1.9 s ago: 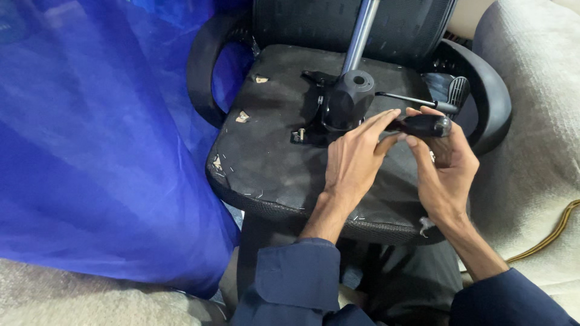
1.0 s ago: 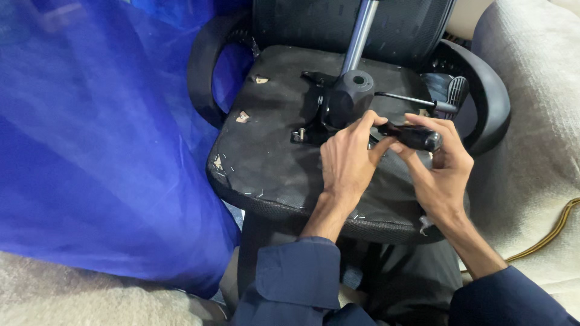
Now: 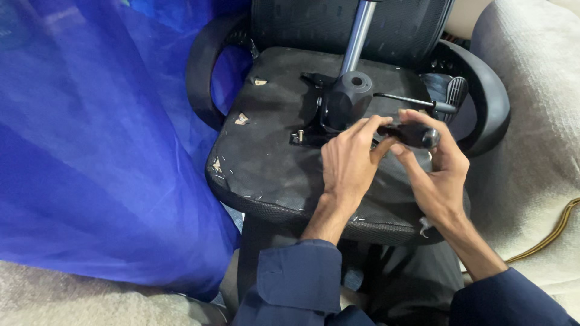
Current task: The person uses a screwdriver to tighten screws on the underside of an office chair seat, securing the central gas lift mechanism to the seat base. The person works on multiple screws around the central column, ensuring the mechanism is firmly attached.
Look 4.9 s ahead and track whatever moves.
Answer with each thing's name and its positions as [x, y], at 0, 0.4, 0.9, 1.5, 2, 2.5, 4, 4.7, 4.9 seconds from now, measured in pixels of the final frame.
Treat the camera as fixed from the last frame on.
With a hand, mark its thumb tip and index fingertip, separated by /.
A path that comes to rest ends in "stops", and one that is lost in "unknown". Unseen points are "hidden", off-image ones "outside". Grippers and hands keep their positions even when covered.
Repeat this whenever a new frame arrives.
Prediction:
left hand: [395, 140]/[386, 120] [400, 138]/[398, 113] [401, 137]/[398, 113] [396, 139]/[392, 120] [399, 139]/[395, 116] [399, 137]/[398, 114] [395, 141]/[391, 115] [398, 138]/[399, 115] [394, 141]/[386, 125]
right hand: [395, 148]/[410, 114] [405, 142]/[421, 111] [406, 141]/[424, 110] [398, 145]/[415, 110] [402, 143]/[416, 109] [403, 141]/[418, 106] [401, 142]/[427, 105] [401, 145]/[424, 110] [397, 152]/[414, 117]

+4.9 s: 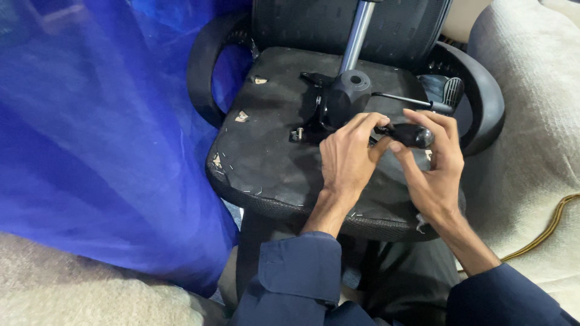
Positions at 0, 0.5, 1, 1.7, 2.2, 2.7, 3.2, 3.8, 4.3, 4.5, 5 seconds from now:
left hand: [391, 138]/[383, 122] [390, 135]/[386, 114] [395, 135]/[390, 113] [391, 138]/[382, 122] [392, 138]/[388, 118] [393, 138]/[393, 117] [394, 136]/[395, 116] [395, 138]/[389, 121] [397, 136]/[393, 115] [393, 138]/[387, 119] [377, 144]/[378, 115]
right hand: [395, 149]/[411, 115] [395, 146]/[415, 108] [401, 140]/[425, 111] [396, 146]/[413, 117] [396, 148]/[416, 116] [396, 147]/[417, 113] [401, 142]/[419, 112] [399, 145]/[413, 115] [406, 142]/[425, 112] [394, 146]/[414, 116] [404, 136]/[430, 100]

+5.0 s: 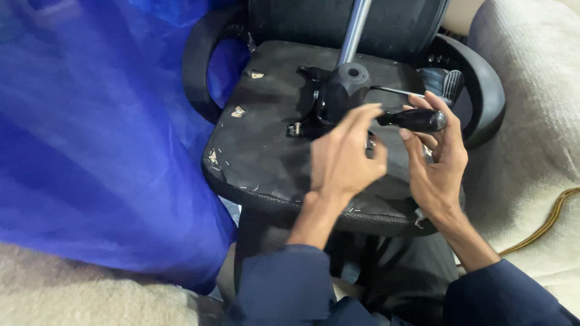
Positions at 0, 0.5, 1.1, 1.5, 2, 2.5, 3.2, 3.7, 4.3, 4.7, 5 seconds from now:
black-handled screwdriver: [405, 119] [409, 118] [406, 125] [402, 129] [406, 124] [409, 121] [406, 124] [402, 131] [400, 124] [399, 130] [405, 120]
left hand: [376, 140]/[377, 110] [299, 128]/[299, 117] [300, 127]/[302, 118] [301, 123]/[295, 120] [297, 125]/[297, 115] [299, 125]/[299, 117] [296, 130]/[299, 121] [296, 127]/[292, 115] stops
right hand: [403, 131]/[430, 95] [413, 131]/[439, 95] [402, 135]/[426, 106] [396, 140]/[413, 115] [403, 132]/[418, 110] [407, 128]/[424, 106] [404, 131]/[418, 111] [397, 143]/[409, 122] [399, 137]/[422, 103] [391, 141]/[408, 114] [407, 133]/[428, 101]

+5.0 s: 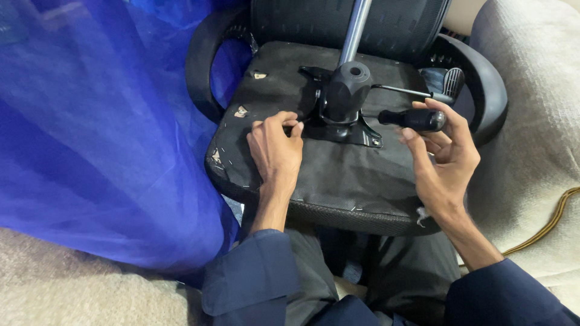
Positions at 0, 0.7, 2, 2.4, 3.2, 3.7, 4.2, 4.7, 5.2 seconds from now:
black-handled screwdriver: [405, 119] [407, 126] [471, 116] [492, 117] [478, 124] [444, 119] [400, 75] [408, 68] [401, 72]
left hand: [300, 125]/[295, 117] [378, 135]/[379, 112] [465, 173]/[455, 160] [474, 177]/[480, 161] [470, 184]/[474, 177] [451, 176]/[448, 171] [385, 131]/[375, 124] [342, 130]/[318, 109] [331, 143]/[306, 101]
right hand: [407, 131]/[428, 100] [399, 136]/[420, 109] [463, 129]/[465, 105] [490, 126]/[487, 105] [480, 134]/[465, 119] [444, 122]/[430, 117] [401, 75]/[392, 66] [405, 68]/[399, 60] [397, 72]/[397, 67]

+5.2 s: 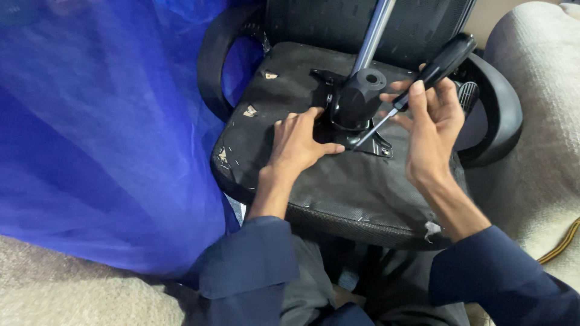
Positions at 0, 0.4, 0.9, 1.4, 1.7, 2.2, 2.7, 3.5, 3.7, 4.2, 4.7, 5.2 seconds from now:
black-handled screwdriver: [420, 83] [411, 98] [416, 103] [404, 116] [406, 115] [409, 114] [406, 114] [405, 118] [406, 117] [404, 115] [427, 95] [366, 83]
left hand: [343, 149]/[319, 106] [340, 146]/[319, 109] [341, 148]/[320, 112] [341, 150]/[320, 112] [341, 150]/[321, 114] [342, 150]/[321, 113] [342, 144]/[318, 105] [312, 133]/[303, 130] [313, 132]/[303, 131] [313, 130]/[299, 131] [310, 132]/[302, 130] [305, 138]/[302, 124]
right hand: [417, 83]/[417, 78] [407, 100]/[412, 92] [420, 99]/[413, 97] [410, 102]/[389, 111] [413, 100]/[392, 108] [415, 103]/[398, 112] [411, 104]/[392, 114] [411, 107]/[392, 112] [413, 105]/[392, 109] [409, 106]/[390, 114] [430, 93]/[419, 89] [363, 86]/[374, 71]

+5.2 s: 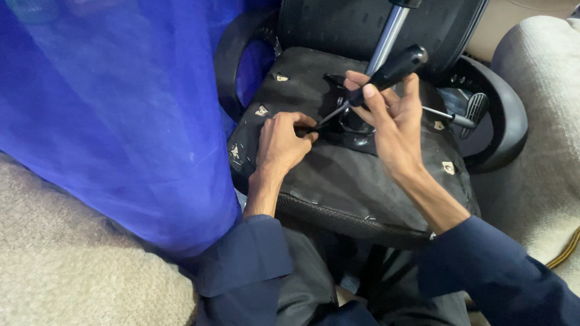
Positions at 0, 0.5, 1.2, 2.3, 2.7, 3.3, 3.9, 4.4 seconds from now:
black-handled screwdriver: [374, 84] [368, 85] [363, 80] [364, 80] [360, 80] [362, 81] [365, 86] [367, 91]
left hand: [313, 137]/[311, 124] [322, 132]/[320, 123] [337, 123]/[332, 112] [310, 101]/[314, 118] [323, 109]/[324, 109] [334, 115]/[329, 110] [334, 112]/[338, 101] [337, 121]/[334, 114]
right hand: [371, 87]/[382, 74] [364, 88]/[373, 76] [359, 86]/[364, 71] [360, 85]/[364, 63] [358, 87]/[360, 62] [351, 93]/[365, 62] [355, 96]/[367, 70] [347, 102]/[360, 81]

